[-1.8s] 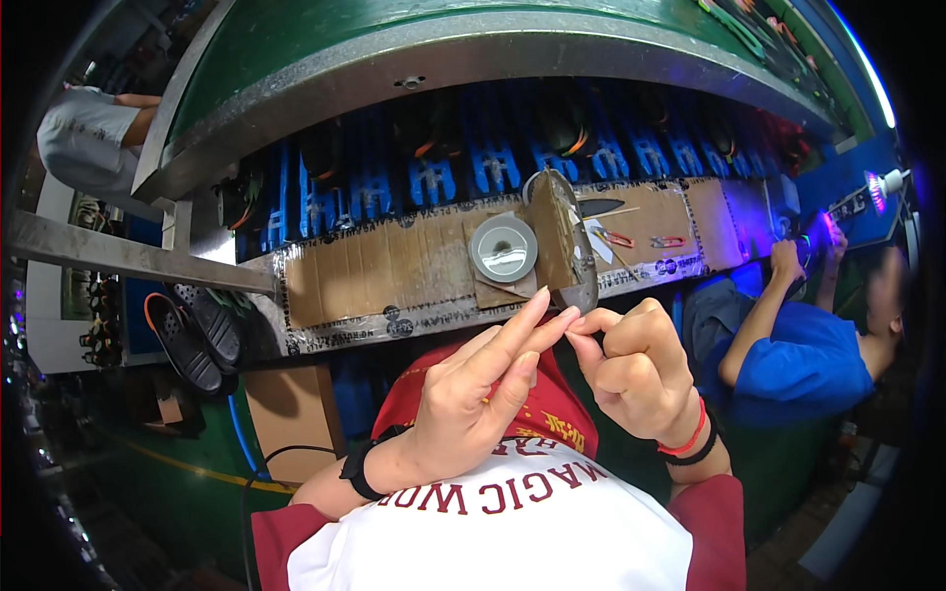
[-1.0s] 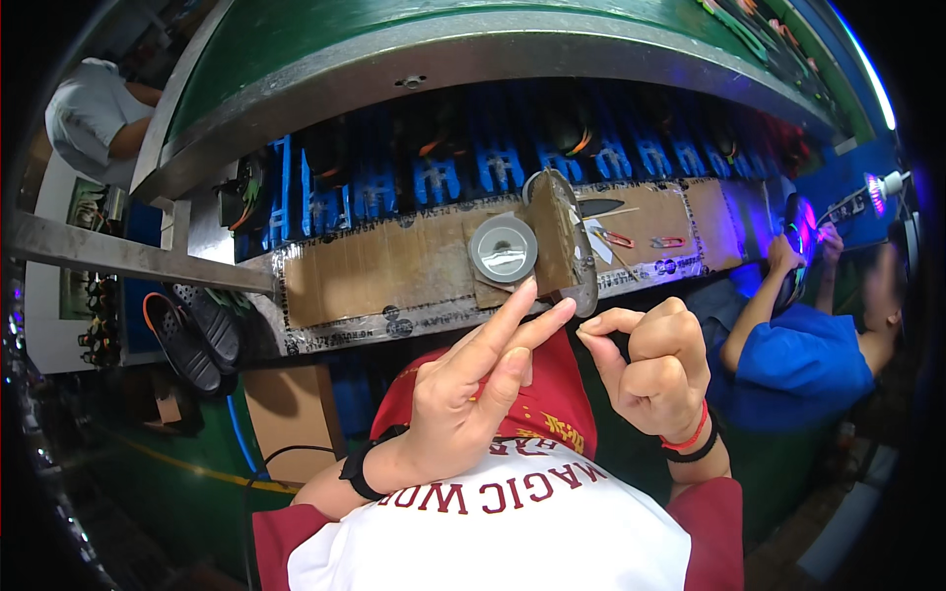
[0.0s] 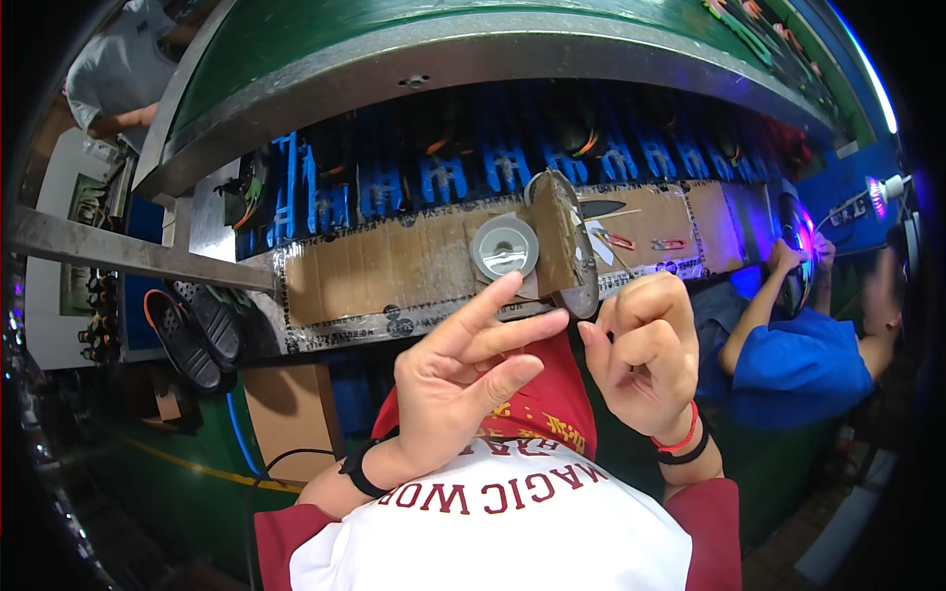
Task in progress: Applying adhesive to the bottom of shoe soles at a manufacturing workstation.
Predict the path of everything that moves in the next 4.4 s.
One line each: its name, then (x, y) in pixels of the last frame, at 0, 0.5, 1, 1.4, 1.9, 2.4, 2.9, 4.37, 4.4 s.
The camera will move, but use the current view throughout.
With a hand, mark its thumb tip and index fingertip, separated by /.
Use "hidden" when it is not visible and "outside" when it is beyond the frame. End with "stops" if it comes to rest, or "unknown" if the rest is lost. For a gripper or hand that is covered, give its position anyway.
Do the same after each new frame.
left hand: (522, 351)/(512, 276) (507, 332)/(500, 273) (503, 330)/(491, 261) (498, 330)/(480, 261) (500, 341)/(481, 276) (491, 336)/(469, 259) stops
right hand: (579, 335)/(608, 360) (541, 336)/(550, 317) (529, 315)/(528, 307) (527, 317)/(521, 306) (529, 320)/(521, 312) (530, 346)/(546, 364) (531, 366)/(531, 364) (543, 375)/(567, 384) (541, 380)/(566, 388)

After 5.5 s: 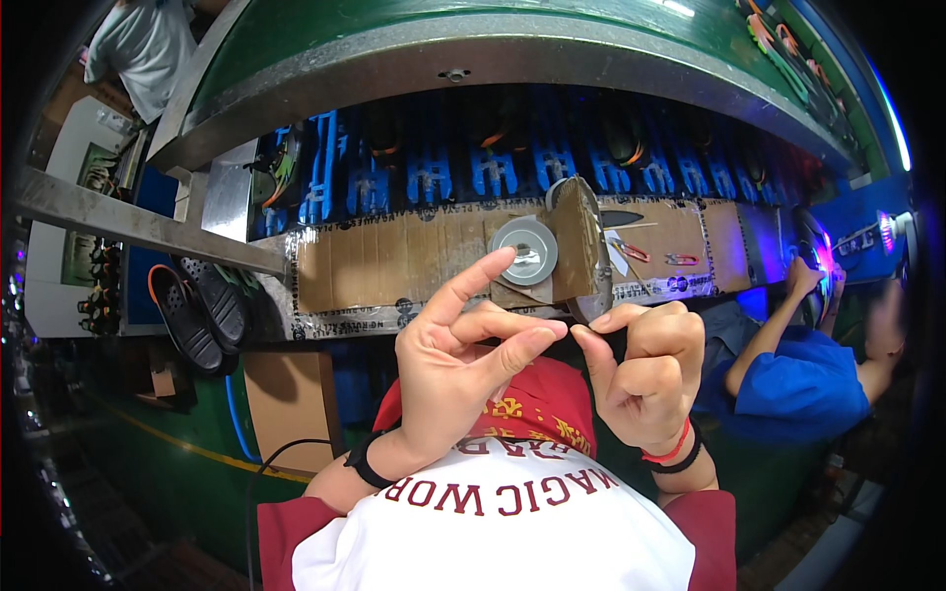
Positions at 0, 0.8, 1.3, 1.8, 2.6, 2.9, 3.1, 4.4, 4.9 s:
left hand: (535, 331)/(507, 251) (533, 330)/(500, 243) (535, 331)/(511, 247) (532, 331)/(524, 262) (540, 333)/(492, 238) (539, 332)/(497, 236) (540, 336)/(501, 238) (539, 335)/(487, 233) (534, 333)/(472, 232)
right hand: (578, 339)/(606, 376) (558, 358)/(571, 378) (560, 375)/(577, 374) (564, 376)/(584, 377) (569, 359)/(606, 380) (570, 374)/(590, 380) (568, 334)/(588, 378) (567, 326)/(600, 373) (560, 328)/(620, 361)

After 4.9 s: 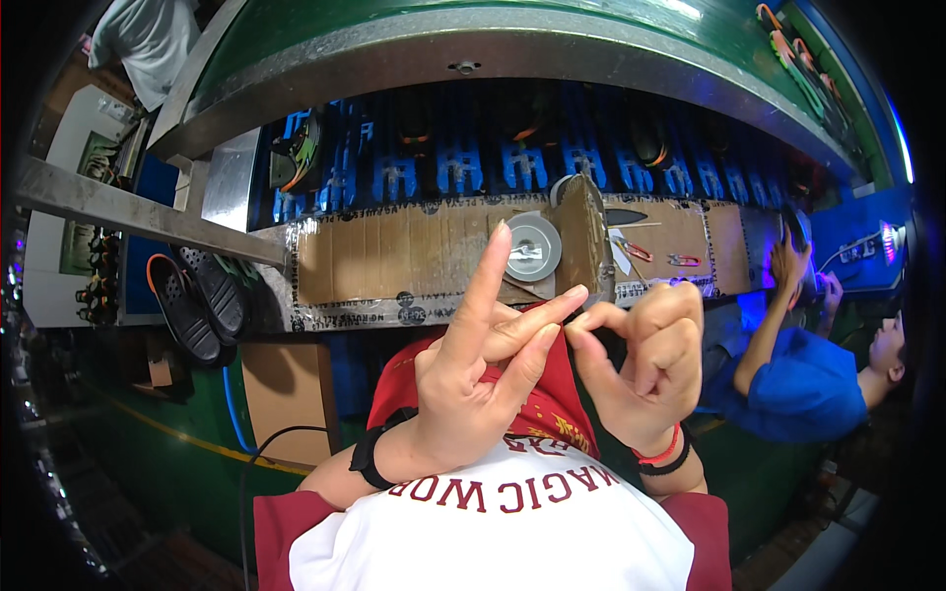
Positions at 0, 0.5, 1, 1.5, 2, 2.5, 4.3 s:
left hand: (544, 333)/(485, 227) (547, 338)/(491, 230) (552, 350)/(492, 237) (546, 343)/(473, 233) (545, 340)/(469, 229) (552, 348)/(493, 235) (563, 346)/(554, 267)
right hand: (570, 328)/(630, 364) (572, 324)/(634, 364) (581, 350)/(649, 370) (585, 333)/(637, 366) (588, 328)/(643, 356) (583, 326)/(641, 349) (588, 336)/(662, 316)

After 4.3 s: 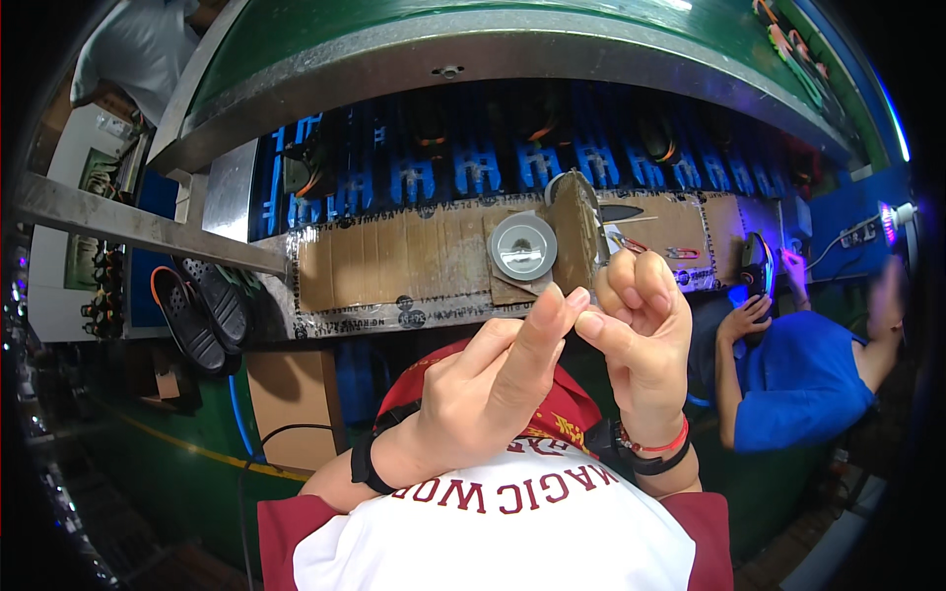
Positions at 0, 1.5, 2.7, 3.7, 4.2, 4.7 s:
left hand: (551, 339)/(527, 258) (547, 341)/(470, 232) (534, 341)/(448, 229) stops
right hand: (576, 328)/(651, 305) (574, 319)/(642, 318) (554, 334)/(624, 359) (565, 321)/(627, 360) (561, 315)/(629, 349) (559, 314)/(624, 347)

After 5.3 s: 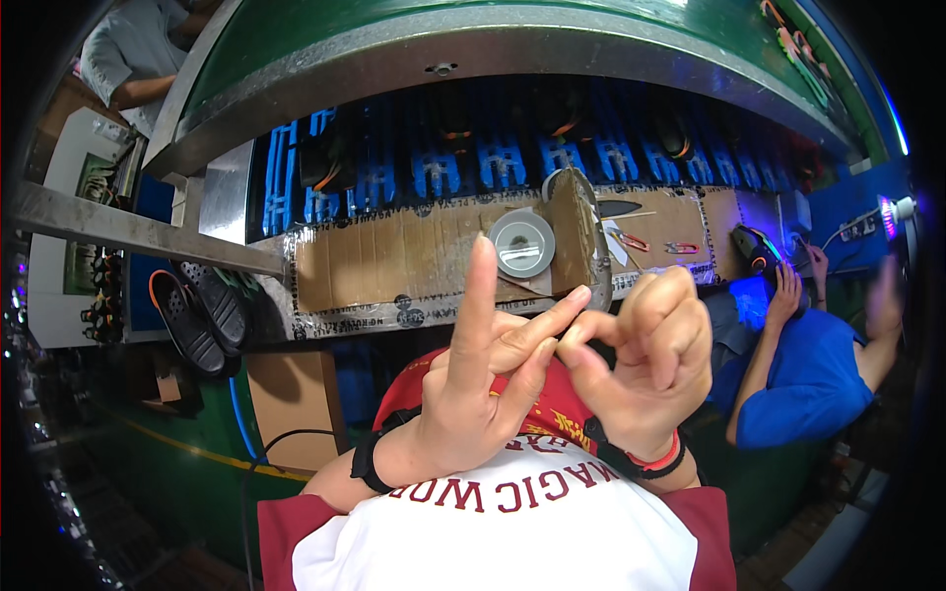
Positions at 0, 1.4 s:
left hand: (543, 347)/(475, 238) (532, 357)/(437, 240)
right hand: (559, 351)/(638, 368) (571, 330)/(644, 360)

